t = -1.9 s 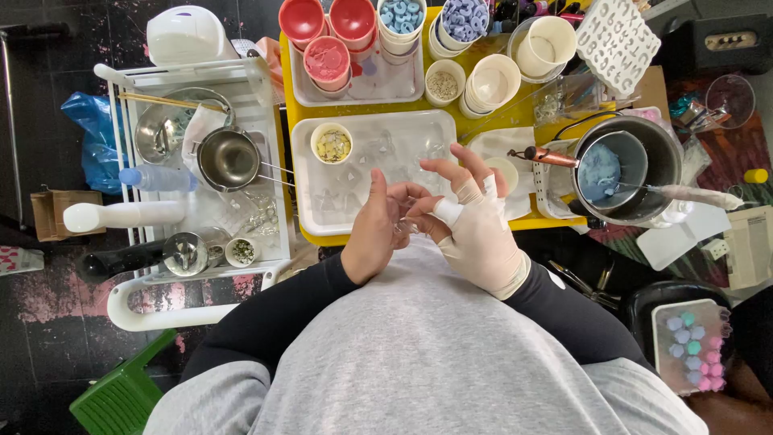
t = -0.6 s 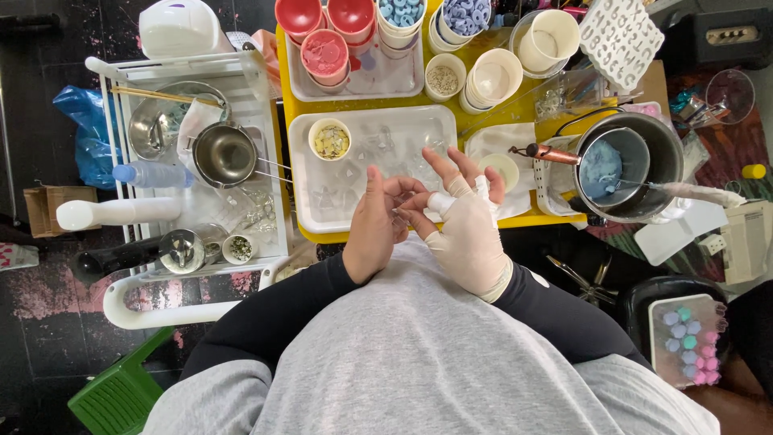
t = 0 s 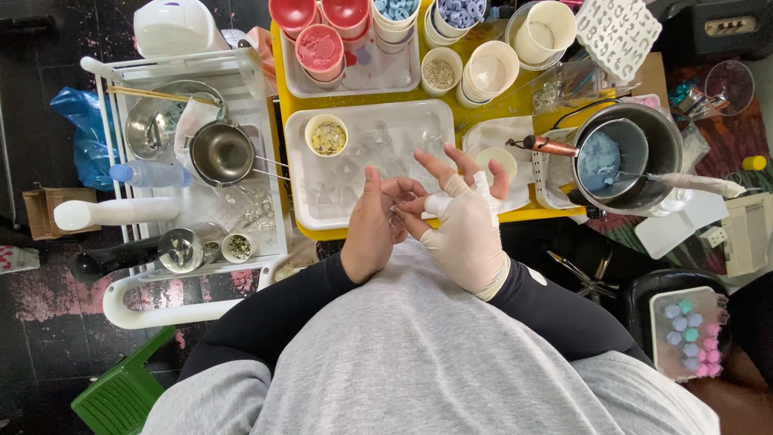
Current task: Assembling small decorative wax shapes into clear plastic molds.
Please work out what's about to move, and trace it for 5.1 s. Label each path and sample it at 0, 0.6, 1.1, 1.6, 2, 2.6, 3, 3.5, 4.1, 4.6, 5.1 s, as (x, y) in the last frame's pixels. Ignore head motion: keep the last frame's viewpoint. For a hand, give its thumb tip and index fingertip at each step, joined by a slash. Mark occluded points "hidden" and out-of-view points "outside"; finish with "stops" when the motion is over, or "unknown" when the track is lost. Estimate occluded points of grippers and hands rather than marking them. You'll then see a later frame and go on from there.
left hand: (365, 167)/(422, 195) (372, 174)/(430, 197) (370, 172)/(426, 195) (368, 170)/(423, 194) (369, 170)/(424, 194) (369, 169)/(425, 193) (368, 169)/(424, 193) (368, 167)/(422, 193) (371, 166)/(422, 187) (372, 162)/(420, 183) (385, 169)/(421, 186)
right hand: (405, 219)/(405, 213) (420, 223)/(416, 218) (409, 221)/(406, 212) (407, 221)/(406, 213) (407, 221)/(405, 213) (407, 220)/(405, 211) (406, 218)/(400, 210) (410, 217)/(404, 211) (410, 205)/(412, 200) (416, 210)/(413, 209) (412, 222)/(402, 209)

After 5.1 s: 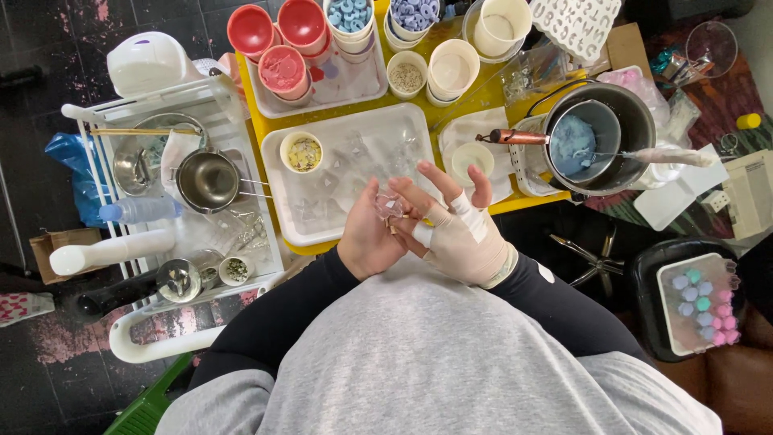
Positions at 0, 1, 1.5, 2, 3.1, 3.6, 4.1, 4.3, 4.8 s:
small clear plastic mold: (389, 205) (410, 201) (418, 200) (421, 201) (419, 205) (406, 202) (390, 217) (410, 164) hidden
metal stirring utensil with wrapped handle: (652, 155) (658, 143) (687, 111) (688, 116) (670, 123) (693, 112) stops
left hand: (372, 177)/(409, 188) (412, 174)/(430, 187) (413, 175)/(435, 183) (415, 174)/(437, 184) (413, 177)/(433, 190) (395, 170)/(428, 181) (356, 184)/(401, 192) (351, 193)/(389, 192) (348, 218)/(351, 178)
right hand: (401, 226)/(390, 215) (642, 148)/(689, 125) (668, 97)/(687, 97) (688, 106)/(692, 107) (691, 107)/(698, 89) (634, 167)/(653, 163) (394, 241)/(375, 198) (400, 192)/(387, 147) (413, 143)/(399, 116)

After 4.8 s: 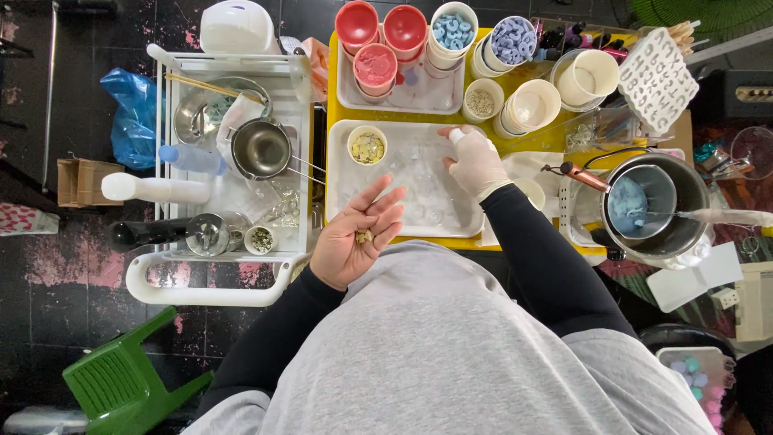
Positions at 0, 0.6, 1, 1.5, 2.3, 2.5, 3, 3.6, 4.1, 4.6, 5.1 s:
small clear plastic mold: hidden hidden hidden hidden (460, 192) (415, 205) hidden hidden hidden hidden hidden
bunch of small yellow pieces: (364, 237) (385, 230) (391, 223) hidden hidden hidden hidden hidden hidden hidden hidden
left hand: (372, 216)/(386, 179) (395, 221)/(409, 171) (402, 196)/(417, 174) (391, 190)/(413, 200) (409, 190)/(430, 197) (399, 189)/(430, 205) (355, 203)/(362, 229) (356, 206)/(362, 233) (397, 202)/(401, 213) (449, 218)/(451, 229) (447, 212)/(452, 227)
right hand: (447, 162)/(442, 133) (445, 164)/(453, 124) (497, 171)/(505, 155) (478, 167)/(482, 150) (459, 196)/(465, 187) (418, 216)/(424, 202) (378, 152)/(381, 142) (376, 148)/(381, 126) (423, 192)/(433, 187) (460, 228)/(469, 227) (467, 231)/(474, 220)

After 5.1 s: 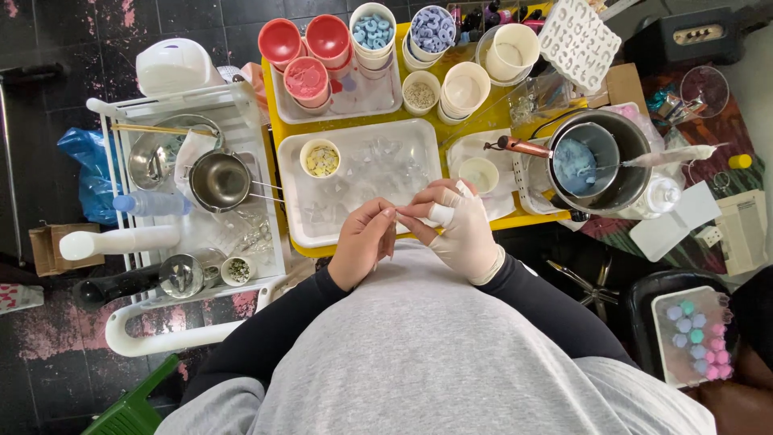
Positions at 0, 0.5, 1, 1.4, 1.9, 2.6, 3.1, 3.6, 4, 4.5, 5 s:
small clear plastic mold: hidden hidden hidden hidden (377, 210) (385, 215) (390, 225) (391, 230) (396, 235) hidden hidden
tiny yellow piece: (396, 213) (392, 216) (400, 221) (399, 221) (402, 233) (392, 236) (407, 229) (395, 242) hidden hidden hidden
left hand: (387, 210)/(396, 223) (382, 207)/(392, 222) (396, 221)/(399, 228) (398, 216)/(406, 219) (370, 186)/(380, 207) (365, 185)/(391, 209) (395, 204)/(406, 205) (371, 189)/(398, 225) (361, 192)/(411, 237) (378, 193)/(430, 241) (382, 194)/(435, 242)
right hand: (401, 223)/(403, 211) (406, 225)/(395, 213) (412, 221)/(410, 215) (412, 234)/(409, 226) (415, 239)/(416, 234) (405, 247)/(411, 244) (417, 234)/(419, 230) (413, 246)/(413, 248) (408, 252)/(403, 255) (421, 255)/(400, 249) (422, 262)/(402, 254)

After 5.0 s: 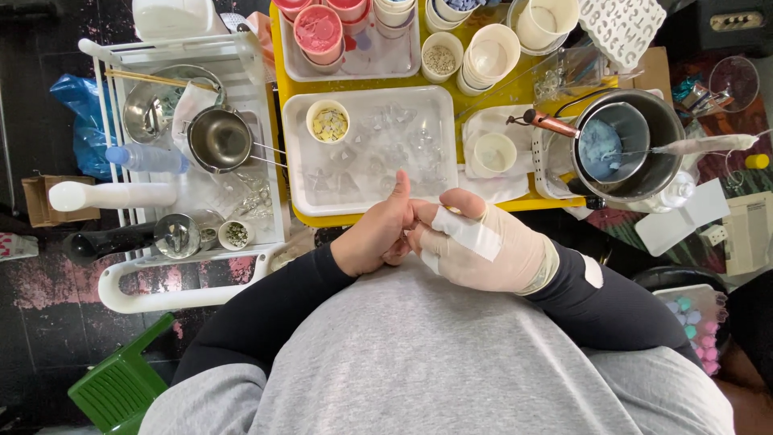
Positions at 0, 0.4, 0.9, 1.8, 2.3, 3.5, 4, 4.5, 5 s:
small clear plastic mold: hidden hidden hidden (405, 221) (400, 211) (411, 192) (412, 207) hidden hidden
left hand: (398, 172)/(448, 227) (398, 173)/(441, 220) (405, 172)/(433, 215) (397, 161)/(430, 217) (357, 168)/(434, 189) (376, 162)/(423, 197) (391, 171)/(447, 210) (390, 170)/(445, 214) (393, 169)/(442, 221)
right hand: (437, 248)/(417, 237) (444, 251)/(418, 238) (434, 242)/(426, 237) (449, 232)/(433, 229) (406, 238)/(401, 212) (417, 213)/(410, 193) (420, 195)/(414, 186) (416, 202)/(389, 170) (418, 198)/(402, 170)

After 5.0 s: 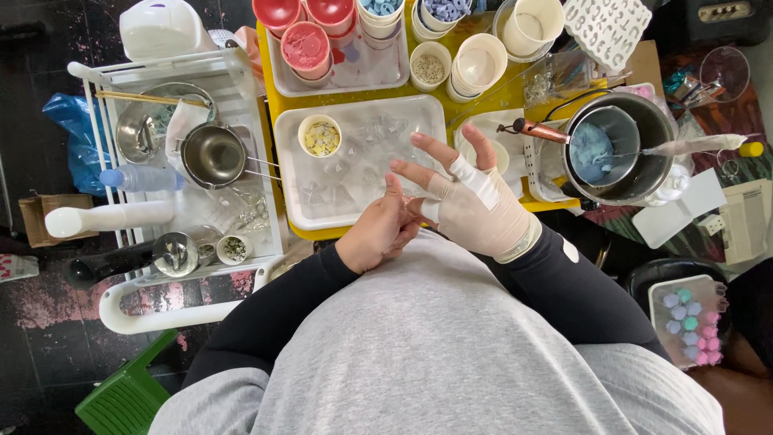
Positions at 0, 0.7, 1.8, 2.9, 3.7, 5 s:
small clear plastic mold: hidden hidden (404, 195) (395, 196) (435, 174) hidden
left hand: (387, 172)/(438, 223) (394, 175)/(416, 216) (388, 162)/(412, 205) (365, 171)/(408, 197) (377, 173)/(425, 202) (320, 189)/(340, 201)
right hand: (413, 201)/(395, 174) (418, 190)/(397, 173) (410, 231)/(414, 234) (391, 233)/(391, 193) (419, 185)/(429, 157) (422, 153)/(429, 150)

